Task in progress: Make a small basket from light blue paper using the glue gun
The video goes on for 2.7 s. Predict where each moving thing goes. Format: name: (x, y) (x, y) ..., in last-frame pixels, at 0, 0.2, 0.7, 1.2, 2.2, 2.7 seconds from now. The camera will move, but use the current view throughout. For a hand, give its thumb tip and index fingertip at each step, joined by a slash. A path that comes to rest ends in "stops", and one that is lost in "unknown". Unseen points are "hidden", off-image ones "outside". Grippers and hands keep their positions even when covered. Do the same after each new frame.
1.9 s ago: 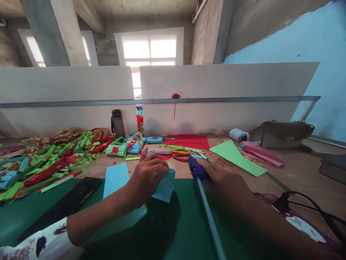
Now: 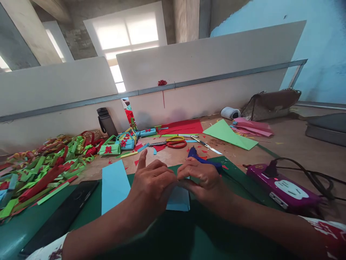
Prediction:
light blue folded paper basket: (177, 196) (178, 196) (175, 198) (174, 196) (167, 186) (169, 181)
left hand: (176, 178)/(176, 190) (175, 176)/(174, 188) (173, 175)/(174, 185) (170, 172)/(174, 181) (158, 157)/(161, 145) (155, 168)/(158, 176)
right hand: (177, 179)/(179, 186) (179, 176)/(181, 185) (178, 178)/(179, 185) (177, 176)/(178, 181) (181, 160)/(183, 164) (177, 160)/(180, 164)

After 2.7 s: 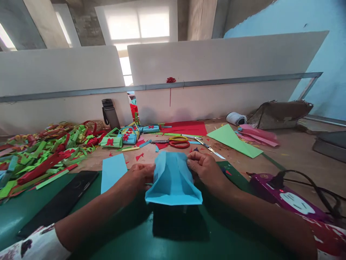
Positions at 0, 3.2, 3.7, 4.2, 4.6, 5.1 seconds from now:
light blue folded paper basket: (173, 181) (171, 198) (172, 198) (171, 197) stops
dark blue glue gun: hidden hidden hidden (182, 166) (189, 152) (191, 160)
left hand: (159, 165)/(161, 174) (152, 192)/(157, 190) (151, 192)/(155, 191) (151, 192)/(156, 191) (151, 191)/(157, 187) (153, 198)/(162, 194)

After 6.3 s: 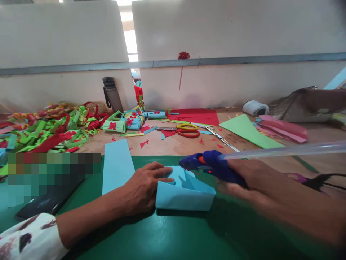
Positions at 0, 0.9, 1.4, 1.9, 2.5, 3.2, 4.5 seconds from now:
dark blue glue gun: (212, 164) (192, 161) (192, 164) (205, 159) (215, 155) (231, 164) (231, 164)
right hand: (214, 181)/(213, 182) (202, 174)/(201, 173) (204, 180)/(202, 180) unknown

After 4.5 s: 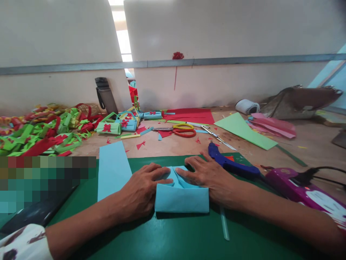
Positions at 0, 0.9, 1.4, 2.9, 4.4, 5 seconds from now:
left hand: (163, 192)/(175, 186) (164, 192)/(175, 184) (165, 188)/(174, 185) (166, 185)/(174, 195) (175, 194)/(179, 186) (174, 195)/(180, 185)
right hand: (185, 185)/(175, 172) (176, 181)/(183, 177) (177, 181)/(177, 176) (176, 180)/(175, 172) (183, 183)/(183, 178) (189, 170)/(188, 168)

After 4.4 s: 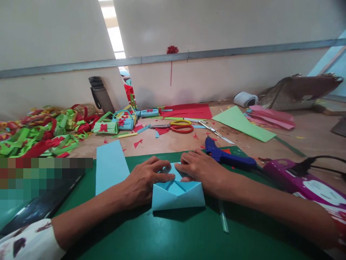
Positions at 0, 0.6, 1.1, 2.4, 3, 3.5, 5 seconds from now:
light blue folded paper basket: (177, 189) (177, 188) (176, 188) (186, 200) (189, 186) (171, 170) (172, 172)
left hand: (172, 190)/(176, 182) (171, 191)/(177, 180) (164, 177)/(170, 159) (191, 165)/(182, 170) (181, 172)/(177, 183) (165, 165)/(165, 174) (169, 190)/(163, 204)
right hand: (180, 179)/(181, 174) (186, 165)/(186, 163) (185, 172)/(184, 166) (185, 172)/(188, 175) (190, 162)/(193, 166) (196, 175)/(190, 158) (176, 203)/(186, 210)

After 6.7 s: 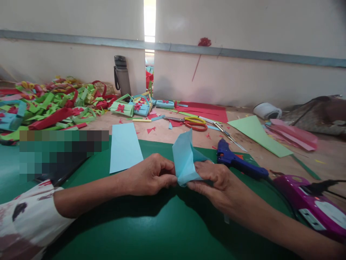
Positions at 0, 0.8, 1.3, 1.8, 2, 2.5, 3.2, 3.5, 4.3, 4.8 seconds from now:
light blue folded paper basket: (187, 160) (185, 159) (186, 159) (186, 161) (186, 160) (187, 159) (189, 159) (192, 161) (200, 157) (200, 159)
left hand: (178, 182)/(177, 190) (175, 180)/(173, 188) (175, 179)/(171, 187) (176, 180)/(169, 187) (176, 180)/(169, 188) (176, 181)/(172, 191) (176, 182)/(179, 190) (183, 186)/(176, 187) (189, 183)/(180, 185) (192, 184)/(182, 186)
right hand: (185, 182)/(186, 195) (190, 191)/(191, 195) (188, 187)/(187, 192) (187, 190)/(189, 192) (185, 189)/(187, 194) (184, 184)/(189, 194) (186, 182)/(192, 191) (187, 183)/(194, 192) (200, 179)/(203, 192) (207, 176)/(199, 177)

